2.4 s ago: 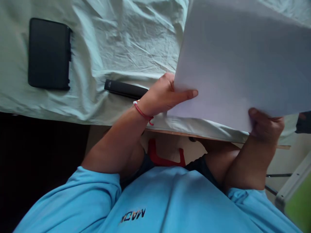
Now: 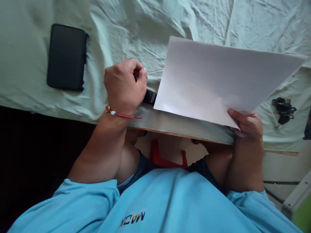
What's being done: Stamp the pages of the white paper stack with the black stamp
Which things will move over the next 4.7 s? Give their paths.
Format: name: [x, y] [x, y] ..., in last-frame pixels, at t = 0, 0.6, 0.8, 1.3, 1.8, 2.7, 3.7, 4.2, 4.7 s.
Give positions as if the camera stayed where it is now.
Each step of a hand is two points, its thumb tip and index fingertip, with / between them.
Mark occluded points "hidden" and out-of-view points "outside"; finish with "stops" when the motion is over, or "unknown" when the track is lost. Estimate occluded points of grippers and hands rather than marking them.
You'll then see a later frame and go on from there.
white paper stack: [220, 81] [216, 80] [216, 81] [216, 80] [220, 93] [237, 105] [231, 96] [233, 97] [239, 93]
black stapler-like stamp: [147, 96] [152, 99] [154, 99] [155, 100] [135, 94] stops
left hand: [146, 71]/[146, 76] [151, 75]/[150, 79] [150, 77]/[150, 80] [149, 80]/[153, 80] [150, 71]/[149, 73] [185, 104]/[176, 90] [195, 100]/[183, 108] [194, 102]/[183, 104] [198, 108]/[186, 104]
right hand: [225, 110]/[232, 107] [223, 108]/[230, 106] [222, 109]/[229, 106] [223, 108]/[228, 105] [228, 115]/[234, 110] [243, 127]/[249, 122] [251, 114]/[252, 113] [253, 113]/[253, 113] [258, 114]/[256, 114]

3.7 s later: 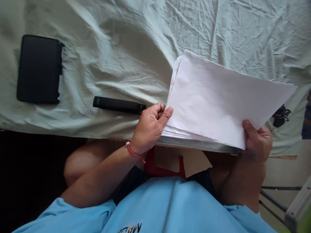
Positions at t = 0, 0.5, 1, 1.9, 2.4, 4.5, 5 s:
white paper stack: [221, 102] [224, 102] [228, 98] [229, 101] [229, 101] [201, 151] [206, 156]
left hand: [180, 109]/[170, 116] [180, 111]/[170, 112] [184, 117]/[173, 112] [177, 106]/[171, 114] [173, 108]/[167, 116] [175, 140]/[177, 124] [179, 134]/[181, 131]
right hand: [244, 120]/[246, 118] [246, 118]/[247, 118] [251, 119]/[251, 118] [253, 120]/[253, 120] [252, 120]/[254, 119] unknown

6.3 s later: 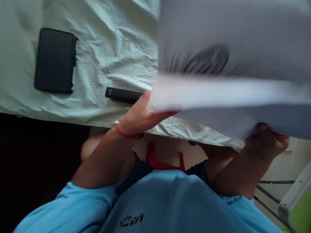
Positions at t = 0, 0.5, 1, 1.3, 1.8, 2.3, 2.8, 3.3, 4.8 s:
white paper stack: [231, 74] [219, 136] [243, 100] [229, 85] [230, 79] [229, 88] [225, 97] [221, 86] [212, 85]
black stapler-like stamp: [126, 95] [126, 95] [126, 95] [126, 95] [126, 95] [126, 95] [126, 95] [126, 95] [144, 102]

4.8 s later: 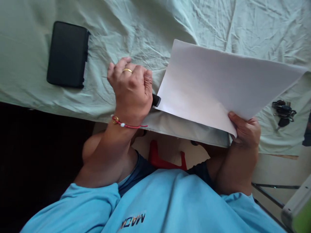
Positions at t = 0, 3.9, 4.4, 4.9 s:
white paper stack: [221, 85] [205, 98] [212, 102] [212, 102]
black stapler-like stamp: [155, 100] [142, 96] stops
right hand: [228, 112]/[233, 109] [221, 115]/[221, 116] [225, 121]/[226, 120] [223, 123]/[225, 120]

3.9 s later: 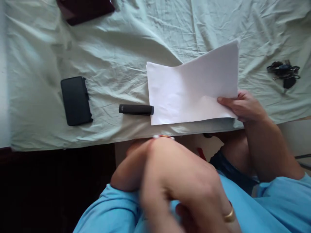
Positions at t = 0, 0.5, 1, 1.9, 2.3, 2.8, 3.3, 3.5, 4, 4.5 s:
white paper stack: [195, 89] [203, 90] [203, 90] [202, 84] [190, 82] [208, 67] [213, 63] [210, 63] [209, 63] [206, 58]
black stapler-like stamp: [137, 109] [137, 109] [137, 109] [137, 109] [137, 109] [150, 110] stops
right hand: [216, 99]/[218, 100] [222, 103]/[224, 102] [219, 106]/[223, 103] [214, 100]/[217, 100] [210, 94]/[213, 94] [232, 89]/[236, 82] [238, 82]/[242, 78] [239, 82]/[243, 77] [241, 81]/[247, 77] [242, 80]/[248, 79]

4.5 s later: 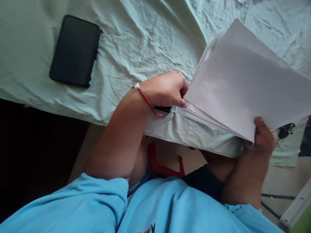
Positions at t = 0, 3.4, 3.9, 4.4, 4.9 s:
white paper stack: [241, 84] [231, 126] [237, 92] [229, 98] [228, 96]
left hand: [183, 106]/[178, 104] [199, 106]/[205, 108] unknown

